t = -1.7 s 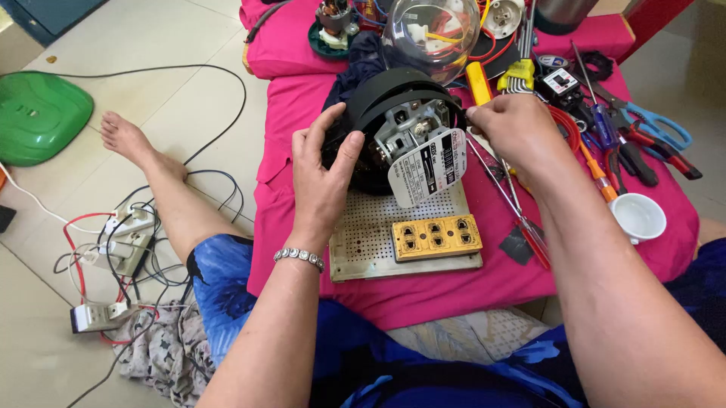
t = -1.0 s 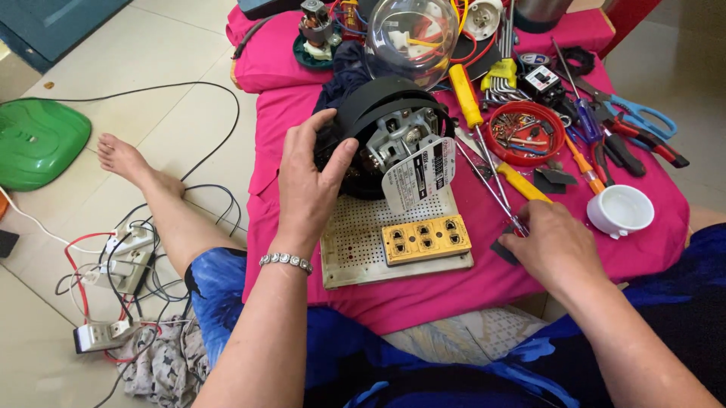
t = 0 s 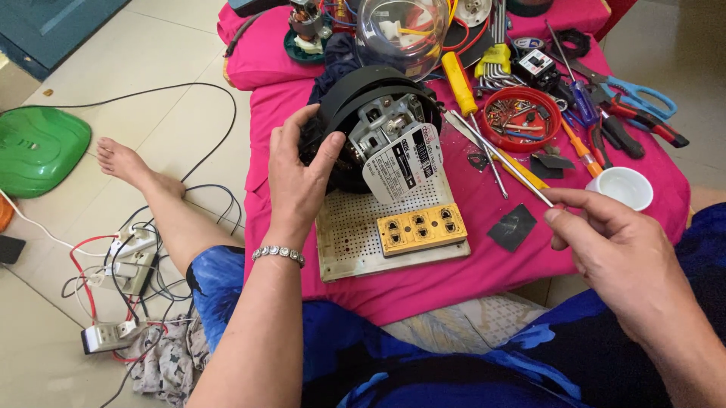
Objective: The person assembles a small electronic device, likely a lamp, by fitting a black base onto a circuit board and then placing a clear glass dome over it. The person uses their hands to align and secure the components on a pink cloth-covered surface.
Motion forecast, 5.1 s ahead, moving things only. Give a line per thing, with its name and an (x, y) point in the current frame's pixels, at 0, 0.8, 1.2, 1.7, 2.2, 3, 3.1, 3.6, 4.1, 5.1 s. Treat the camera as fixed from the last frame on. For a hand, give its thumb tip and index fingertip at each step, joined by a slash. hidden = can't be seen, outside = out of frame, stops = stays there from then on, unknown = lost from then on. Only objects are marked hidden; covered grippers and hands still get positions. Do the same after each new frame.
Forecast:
red-handled screwdriver: (542, 198) (519, 203) (523, 202) (521, 207) (525, 206) (483, 222) stops
left hand: (338, 138)/(315, 110) (337, 138)/(317, 109) (337, 141)/(316, 111) (341, 141)/(319, 112) (342, 141)/(321, 115) (338, 137)/(317, 110) (345, 135)/(317, 110) (346, 139)/(319, 111) (341, 135)/(318, 113) (332, 119)/(316, 109)
right hand: (558, 221)/(547, 199) (549, 211)/(518, 209) (557, 212)/(517, 210) (542, 220)/(518, 216) (535, 239)/(535, 214) (496, 169)/(502, 166) (467, 137)/(465, 146) (441, 112)/(445, 120) (453, 134)/(456, 140) (434, 98)/(423, 101)

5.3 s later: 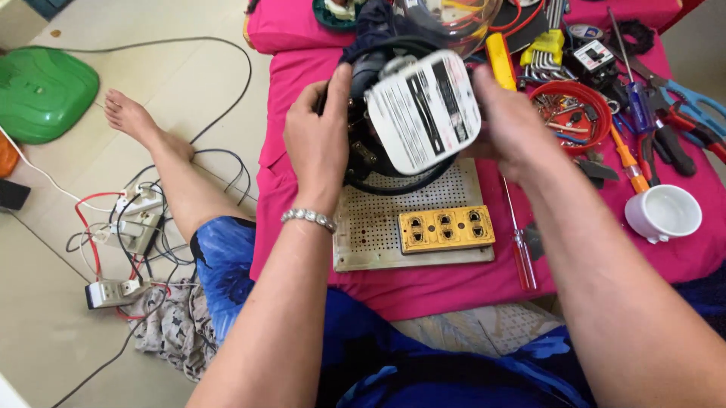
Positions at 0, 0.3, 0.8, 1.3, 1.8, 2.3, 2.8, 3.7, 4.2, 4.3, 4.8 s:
black electric meter with white faceplate: (411, 116) (413, 129) (414, 130) (417, 132) (416, 129) (414, 128) (415, 132) (423, 136) stops
black plastic retaining ring: (404, 118) (409, 139) (414, 140) (414, 141) (414, 138) (414, 135) (414, 138) stops
left hand: (352, 71)/(345, 85) (363, 89)/(346, 115) (355, 81)/(352, 106) (353, 139)/(354, 138) (354, 128)/(358, 132) (352, 126)/(351, 124) (370, 97)/(372, 102) (373, 94)/(382, 97) (375, 93)/(382, 96) (375, 93)/(383, 97) (330, 120)/(330, 113)
right hand: (480, 63)/(467, 90) (477, 85)/(480, 120) (462, 122)/(467, 121) (468, 121)/(478, 112) (467, 113)/(471, 103) (476, 101)/(472, 105) (451, 93)/(446, 93) (440, 89)/(431, 90) (440, 87)/(429, 94) (442, 83)/(430, 94) (501, 101)/(488, 111)

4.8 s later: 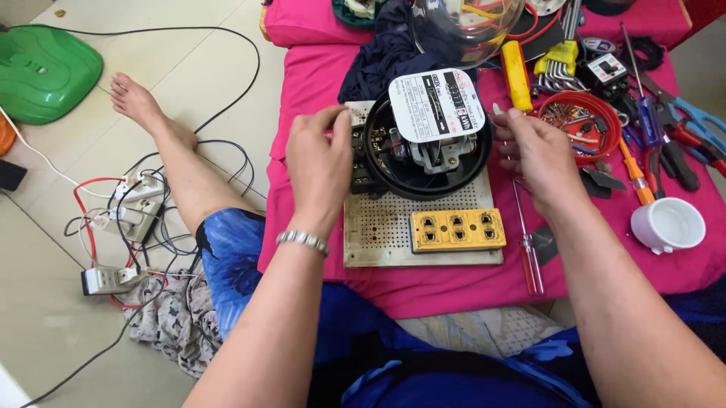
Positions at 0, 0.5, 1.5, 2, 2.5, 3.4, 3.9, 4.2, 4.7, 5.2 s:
left hand: (344, 117)/(343, 110) (368, 153)/(365, 137) (395, 169)/(360, 140) (390, 175)/(363, 140) (386, 173)/(362, 138) (386, 176)/(362, 137) (388, 177)/(362, 137) (385, 177)/(359, 138) (394, 179)/(361, 149) (369, 138)/(354, 124)
right hand: (511, 109)/(497, 118) (489, 132)/(485, 119) (484, 137)/(502, 122) (477, 158)/(488, 138) (482, 158)/(495, 132) (483, 164)/(498, 133) stops

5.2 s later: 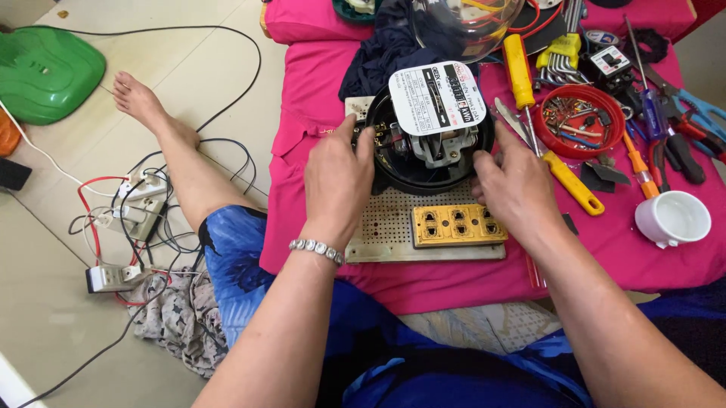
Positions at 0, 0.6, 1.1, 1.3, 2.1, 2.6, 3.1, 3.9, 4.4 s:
black electric meter with white faceplate: (430, 129) (431, 126) (430, 126) (430, 128) (429, 147) (428, 146) (426, 148) (406, 130) (404, 134)
black plastic retaining ring: (430, 136) (431, 134) (429, 135) (429, 137) (427, 154) (426, 152) (423, 154) (409, 138) (404, 142)
left hand: (368, 131)/(353, 118) (371, 127)/(369, 126) (380, 91)/(384, 98) (383, 87)/(388, 98) (396, 98)/(406, 101) (396, 97)/(404, 104) (389, 100)/(401, 106) (361, 93)/(374, 92) (355, 98)/(366, 96)
right hand: (478, 157)/(495, 129) (486, 143)/(490, 118) (495, 136)/(495, 115) (488, 102)/(489, 89) (459, 104)/(448, 110) (458, 102)/(448, 111) (455, 103)/(446, 110) (469, 102)/(469, 114) (455, 126)/(458, 126)

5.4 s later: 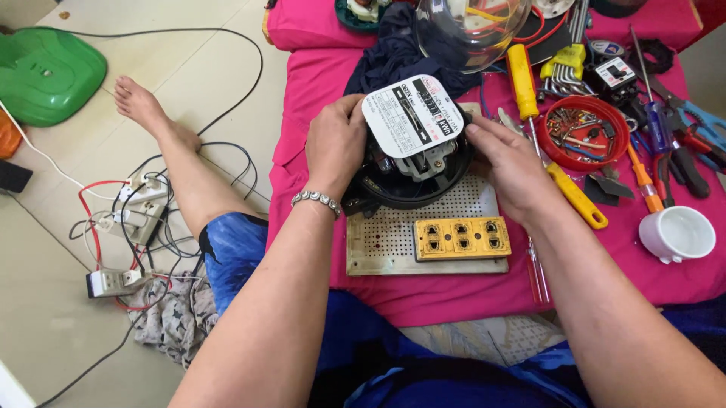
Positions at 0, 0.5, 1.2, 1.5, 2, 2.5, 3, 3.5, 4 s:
left hand: (360, 104)/(374, 99) (362, 96)/(370, 100) (360, 95)/(365, 98) (347, 81)/(363, 100) (338, 129)/(341, 129) (335, 126)/(343, 129) (341, 128)/(347, 131) (346, 133)/(351, 139) (354, 141)/(352, 136)
right hand: (468, 128)/(468, 112) (464, 125)/(466, 112) (470, 119)/(471, 104) (482, 108)/(468, 108) (472, 112)/(472, 105) (468, 108)/(467, 104) (463, 112)/(465, 108) (460, 116)/(461, 114) (463, 123)/(464, 111)

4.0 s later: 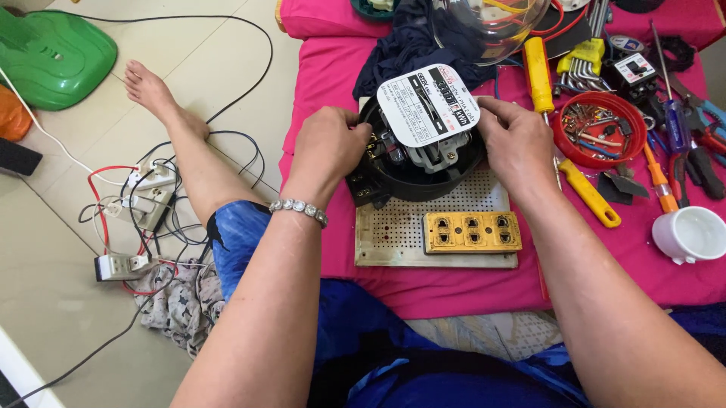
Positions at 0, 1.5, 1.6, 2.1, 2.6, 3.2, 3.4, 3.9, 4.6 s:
left hand: (363, 132)/(360, 126) (359, 127)/(359, 128) (360, 128)/(360, 130) (359, 127)/(357, 130) (360, 123)/(354, 126) (343, 104)/(349, 141) (351, 114)/(353, 150) (365, 114)/(361, 151) (384, 100)/(393, 101)
right hand: (475, 114)/(476, 103) (476, 120)/(467, 104) (476, 120)/(467, 105) (475, 119)/(465, 100) (469, 119)/(468, 101) (481, 112)/(479, 133) (489, 94)/(498, 125) (491, 118)/(487, 135) (478, 102)/(463, 94)

